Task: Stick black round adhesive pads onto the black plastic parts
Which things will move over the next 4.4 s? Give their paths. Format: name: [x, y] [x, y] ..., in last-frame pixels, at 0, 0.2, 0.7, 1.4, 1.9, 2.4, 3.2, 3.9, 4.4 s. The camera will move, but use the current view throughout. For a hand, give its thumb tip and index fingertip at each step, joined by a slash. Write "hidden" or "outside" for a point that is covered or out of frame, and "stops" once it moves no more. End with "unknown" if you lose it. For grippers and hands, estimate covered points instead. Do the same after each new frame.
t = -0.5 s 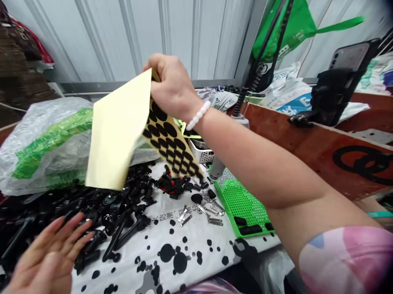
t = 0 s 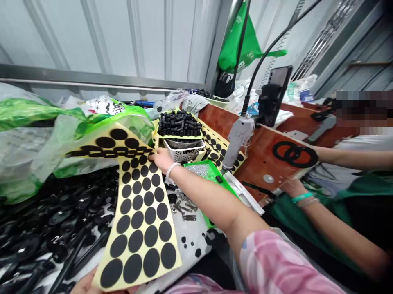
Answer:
yellow sheet of black round pads: [138, 192] [143, 189] [159, 179] [158, 180] [158, 180] [154, 175] stops
black plastic arm with round head: hidden hidden hidden hidden hidden outside [118, 232] [121, 231] [124, 229]
black round adhesive pad: hidden hidden [154, 243] [155, 250] [174, 234] [162, 233] [121, 225] [128, 225] [130, 224]

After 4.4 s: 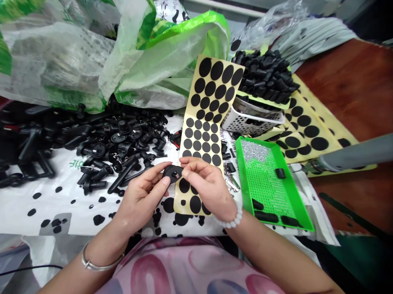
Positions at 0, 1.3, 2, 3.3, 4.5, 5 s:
black plastic arm with round head: [168, 176] [171, 190] hidden [142, 180] stops
black round adhesive pad: hidden hidden hidden hidden [229, 217] [219, 209]
left hand: [171, 178]/[173, 163] [180, 191]/[170, 175] [189, 205]/[189, 186] [198, 205]/[205, 183] [198, 202]/[204, 191] [120, 176]/[120, 176]
right hand: [182, 171]/[184, 177] [198, 202]/[197, 197] [199, 200]/[196, 204] [210, 218]/[207, 223] [236, 227]/[238, 233] [226, 218]/[226, 225]

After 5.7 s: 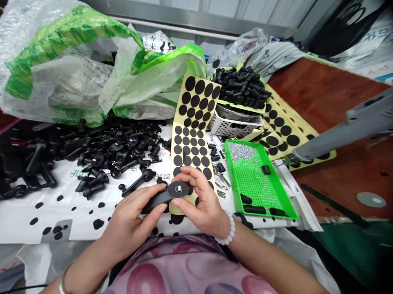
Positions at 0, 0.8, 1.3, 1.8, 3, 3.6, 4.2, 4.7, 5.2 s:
black plastic arm with round head: [138, 181] [138, 181] [138, 181] [138, 181] [138, 181] [148, 184] [156, 199] [156, 202] [159, 205]
black plastic arm with round head: [167, 194] [155, 195] [162, 196] [164, 194] [125, 176] [130, 180] [143, 192] [142, 192] [145, 192]
black round adhesive pad: hidden hidden hidden hidden hidden [151, 177] [162, 190] [159, 191] hidden
black round adhesive pad: [178, 189] [162, 190] [165, 195] [166, 192] [129, 171] [132, 178] [144, 188] [141, 188] [145, 190]
left hand: [162, 203]/[166, 185] [162, 202]/[159, 180] [165, 193]/[166, 186] [165, 188]/[168, 183] [135, 182]/[126, 160] [147, 187]/[142, 165] [156, 191]/[157, 179] [158, 192]/[154, 179] [161, 189]/[156, 179]
right hand: [174, 201]/[179, 169] [175, 188]/[176, 169] [169, 187]/[170, 171] [167, 198]/[169, 173] [172, 202]/[175, 175] [171, 183]/[179, 161] [168, 179]/[168, 165] [167, 184]/[165, 162] [164, 181]/[166, 162]

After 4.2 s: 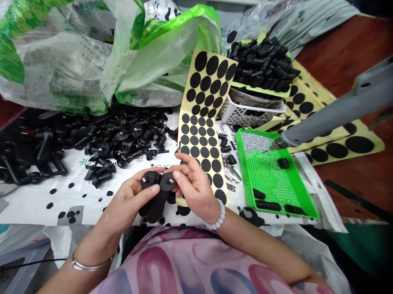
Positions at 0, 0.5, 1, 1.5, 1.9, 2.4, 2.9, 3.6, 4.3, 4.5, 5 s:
black plastic arm with round head: [163, 192] [163, 194] [166, 198] [150, 194] [164, 177] [161, 176] [155, 170] [158, 177] [159, 185] [161, 185] [157, 184]
black plastic arm with round head: [149, 185] [147, 184] [151, 184] [138, 176] [149, 176] [146, 172] [137, 164] [141, 171] [67, 261] [83, 254] hidden
black round adhesive pad: [168, 182] [165, 184] hidden hidden hidden hidden [162, 165] [167, 169] [168, 174] [169, 174] [166, 170]
black round adhesive pad: [150, 180] [147, 180] [151, 182] hidden hidden hidden [137, 162] [141, 168] hidden hidden hidden
left hand: [162, 184]/[164, 171] [164, 184]/[160, 171] [168, 182]/[162, 171] [154, 169]/[151, 167] [162, 183]/[148, 151] [159, 181]/[153, 148] [152, 176]/[147, 148] [155, 178]/[150, 155] [69, 264]/[81, 233] [89, 257]/[89, 236] [23, 153]/[21, 146]
right hand: [175, 172]/[174, 156] [174, 177]/[171, 153] [170, 173]/[172, 153] [168, 182]/[170, 143] [188, 182]/[192, 152] [179, 186]/[177, 160] [173, 173]/[177, 151] [164, 178]/[172, 147] [169, 181]/[176, 153] [171, 180]/[177, 154] [169, 174]/[175, 149]

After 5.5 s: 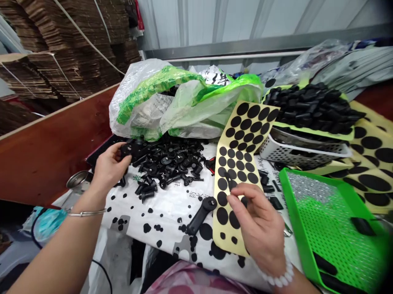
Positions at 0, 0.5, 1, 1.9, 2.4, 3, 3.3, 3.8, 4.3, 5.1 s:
black plastic arm with round head: [126, 151] [207, 180] [215, 195] [217, 200] [212, 189] [203, 181] [206, 184] [208, 186] [218, 196] [221, 197]
black round adhesive pad: [231, 184] [228, 183] [224, 196] [221, 198] [221, 204] [212, 191] [214, 192] [215, 193] [222, 192] [220, 193]
left hand: [133, 155]/[129, 144] [211, 187]/[208, 171] [216, 207]/[219, 181] [218, 206]/[225, 186] [218, 198]/[213, 177] [213, 186]/[202, 170] [216, 188]/[207, 178] [214, 187]/[207, 177] [219, 201]/[215, 180] [222, 207]/[217, 182]
right hand: [231, 197]/[231, 193] [237, 186]/[238, 192] [232, 194]/[230, 198] [229, 197]/[233, 204] [228, 201]/[233, 211] [239, 186]/[238, 174] [222, 193]/[222, 195] [226, 197]/[224, 202] [231, 189]/[232, 195] [228, 190]/[229, 195]

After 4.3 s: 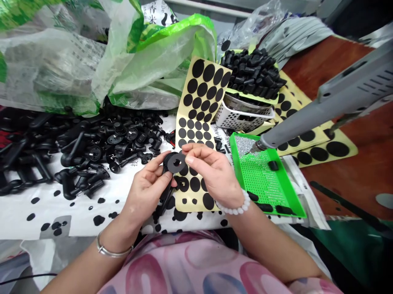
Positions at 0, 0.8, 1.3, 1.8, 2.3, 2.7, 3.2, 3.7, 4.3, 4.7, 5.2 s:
black plastic arm with round head: [165, 200] [165, 200] [165, 200] [165, 200] [165, 200] [165, 200] [165, 200] [176, 183] [182, 183] [184, 190] [173, 174]
black plastic arm with round head: [170, 167] [173, 167] [173, 166] [172, 166] [173, 168] [171, 177] [138, 171] [130, 177] stops
black round adhesive pad: hidden hidden hidden hidden hidden hidden hidden [175, 175] [181, 180] [184, 188] [178, 181]
left hand: [175, 172]/[172, 152] [178, 177]/[175, 153] [176, 167]/[174, 154] [173, 167]/[172, 155] [173, 169]/[171, 157] [168, 170]/[172, 162] [142, 177]/[137, 159] [177, 183]/[174, 168] [183, 188]/[179, 172] [184, 193]/[181, 174] [176, 185]/[164, 159]
right hand: [186, 157]/[187, 162] [184, 159]/[185, 164] [184, 159]/[184, 165] [183, 159]/[182, 165] [183, 162]/[183, 167] [169, 162]/[175, 166] [199, 176]/[196, 178] [179, 183]/[180, 170] [187, 183]/[183, 172] [186, 197]/[177, 180] [172, 188]/[181, 175]

